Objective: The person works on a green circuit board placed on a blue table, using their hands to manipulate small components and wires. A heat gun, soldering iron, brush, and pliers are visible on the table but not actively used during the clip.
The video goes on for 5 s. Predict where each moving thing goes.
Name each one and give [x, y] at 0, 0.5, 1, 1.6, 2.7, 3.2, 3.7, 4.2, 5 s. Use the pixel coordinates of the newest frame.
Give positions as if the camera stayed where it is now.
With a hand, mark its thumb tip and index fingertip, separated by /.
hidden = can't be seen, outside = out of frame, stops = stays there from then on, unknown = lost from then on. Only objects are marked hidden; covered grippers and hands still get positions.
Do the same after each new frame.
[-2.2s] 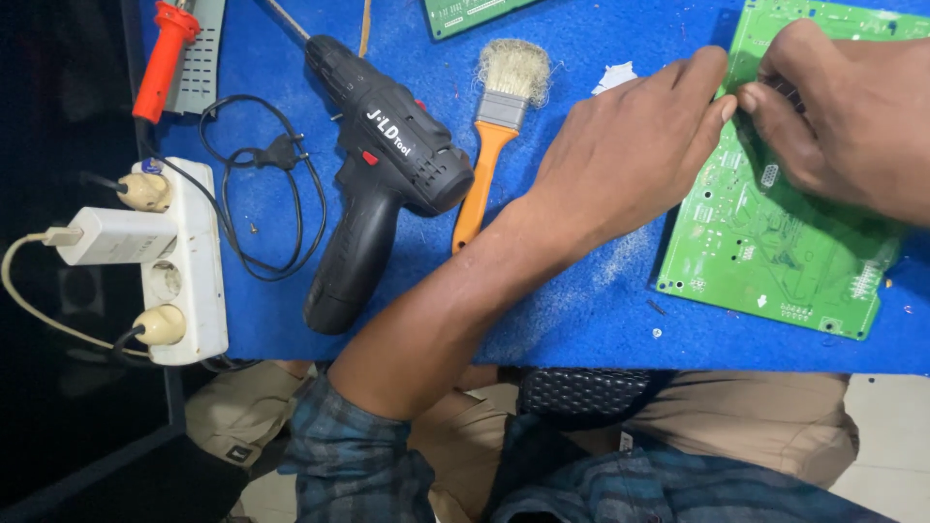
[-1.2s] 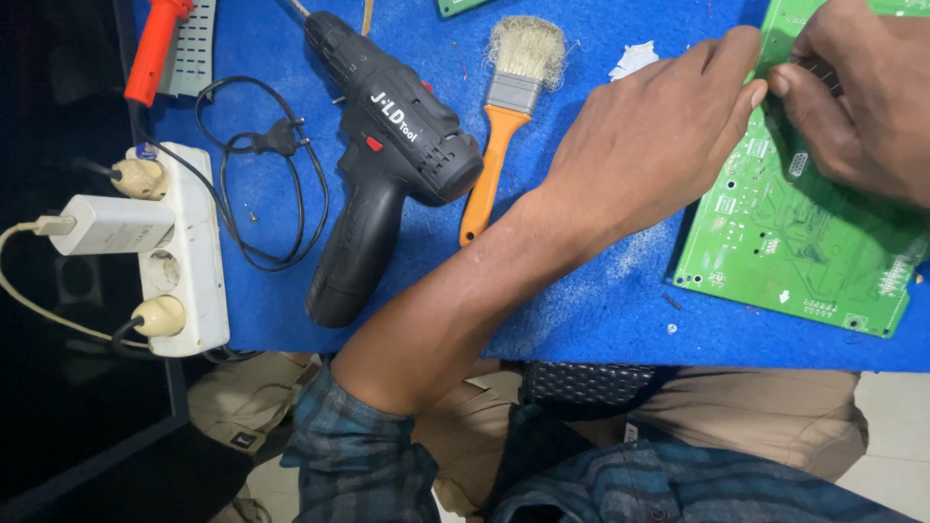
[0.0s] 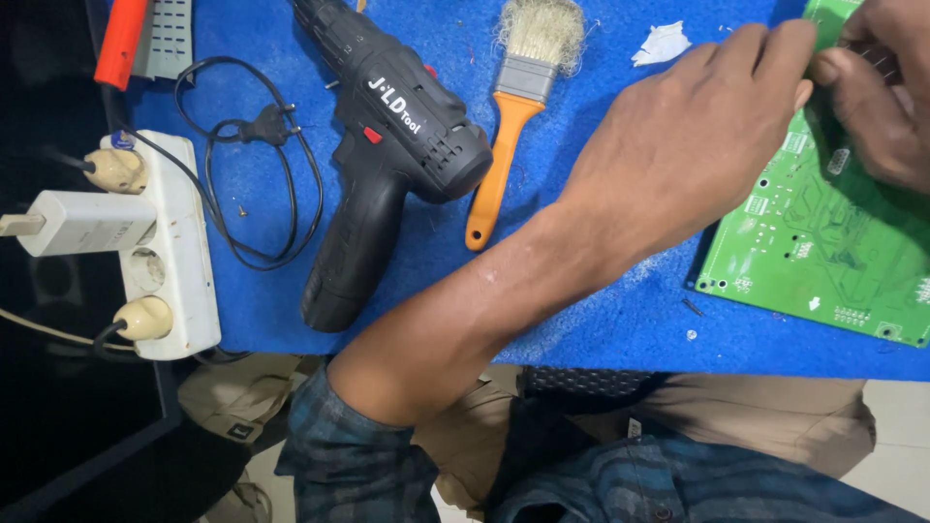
right hand: [827, 56]/[844, 49] [831, 50]/[845, 54] [814, 59]/[846, 55] [816, 55]/[852, 49] [836, 41]/[853, 47] [812, 77]/[855, 75] [815, 94]/[862, 97] [841, 26]/[895, 11] [842, 40]/[899, 29]

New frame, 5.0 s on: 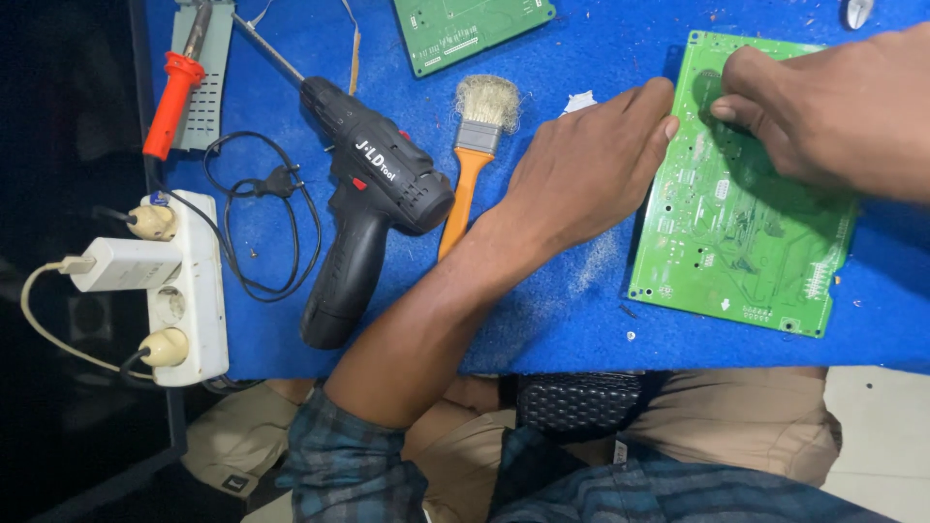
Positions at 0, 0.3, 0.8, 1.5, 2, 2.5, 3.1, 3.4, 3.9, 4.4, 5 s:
right hand: [726, 94]/[765, 85] [713, 97]/[756, 88] [709, 108]/[747, 93] [713, 106]/[751, 98] [716, 119]/[758, 110] [717, 110]/[756, 97] [711, 125]/[746, 113] [714, 113]/[749, 108] [707, 117]/[746, 112] [711, 119]/[745, 108] [707, 140]/[754, 131]

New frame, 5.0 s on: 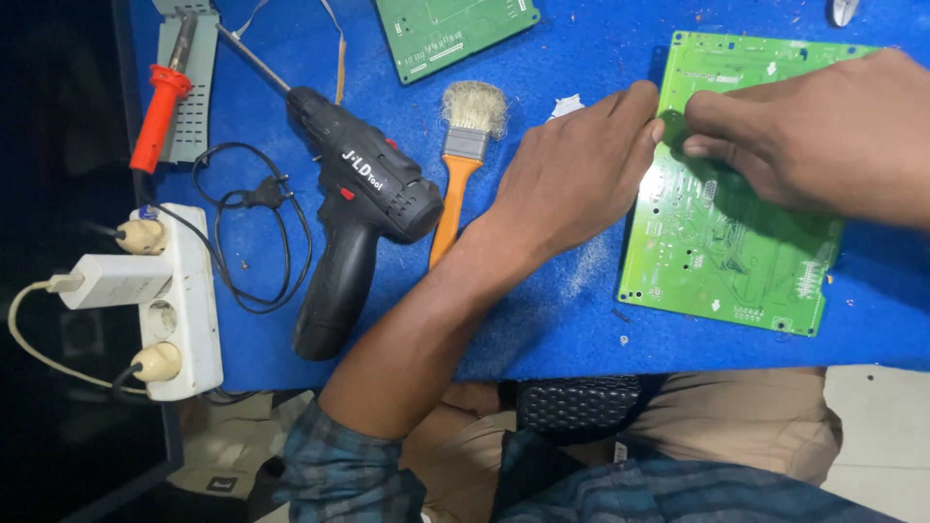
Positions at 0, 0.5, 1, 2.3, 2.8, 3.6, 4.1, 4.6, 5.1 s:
right hand: [694, 141]/[742, 130] [698, 142]/[737, 132] [698, 138]/[741, 126] [695, 141]/[734, 133] [696, 137]/[719, 129] stops

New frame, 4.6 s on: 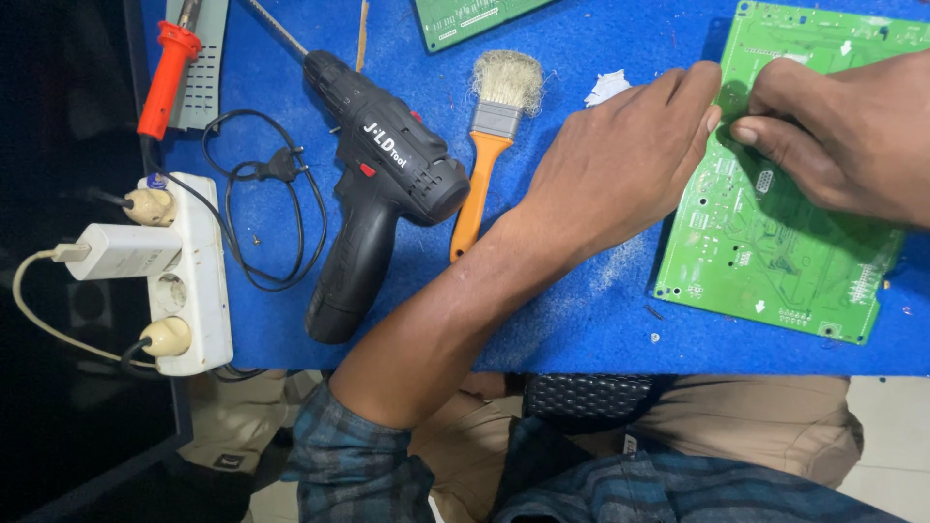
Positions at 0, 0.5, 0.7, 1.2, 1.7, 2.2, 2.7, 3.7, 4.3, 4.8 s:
small dark cutter blade: hidden hidden [801, 122] [802, 119] [814, 125] [824, 115] [812, 120] [802, 120] [804, 118] hidden
left hand: [714, 122]/[699, 110] [713, 122]/[698, 110] [713, 123]/[699, 112] [707, 119]/[697, 112] [689, 129]/[702, 116] [695, 131]/[705, 113] [695, 133]/[701, 110] [710, 126]/[695, 108] stops

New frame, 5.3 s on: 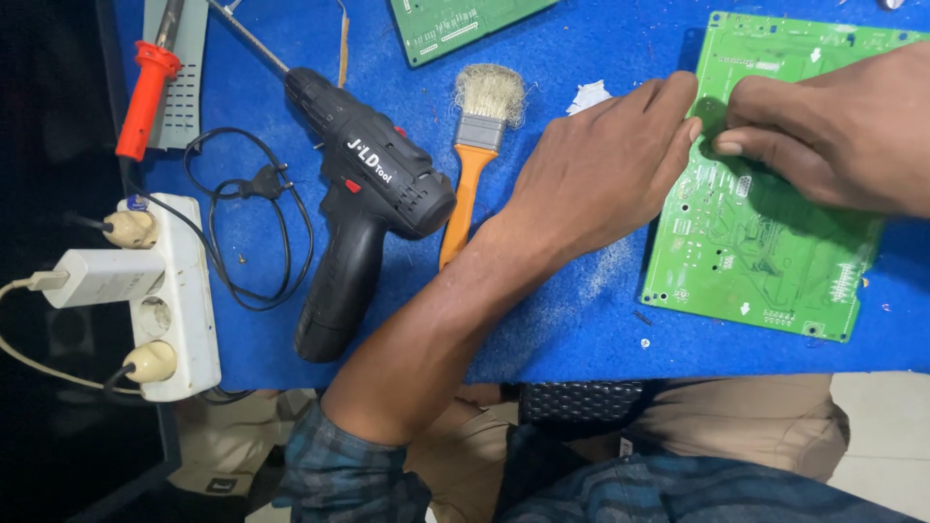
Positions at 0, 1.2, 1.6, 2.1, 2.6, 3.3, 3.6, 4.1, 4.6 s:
left hand: [697, 131]/[678, 117] [694, 132]/[676, 119] [694, 132]/[676, 119] [695, 131]/[678, 117] [685, 130]/[678, 119] [681, 135]/[683, 121] [692, 134]/[682, 119] [691, 132]/[686, 116] [673, 131]/[682, 119]

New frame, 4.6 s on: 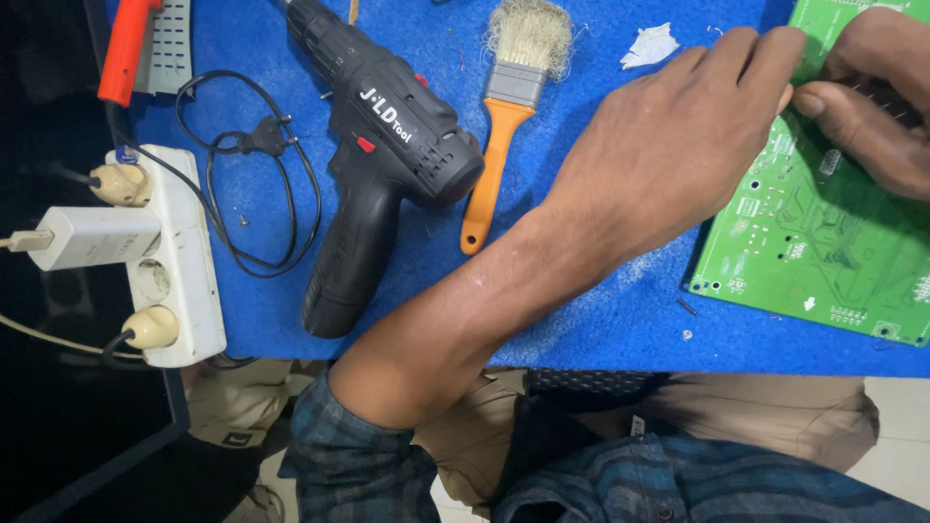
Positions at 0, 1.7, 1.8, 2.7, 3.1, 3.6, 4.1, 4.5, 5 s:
left hand: [752, 94]/[768, 80] [737, 90]/[766, 90] [735, 101]/[770, 88] [780, 109]/[771, 72] stops

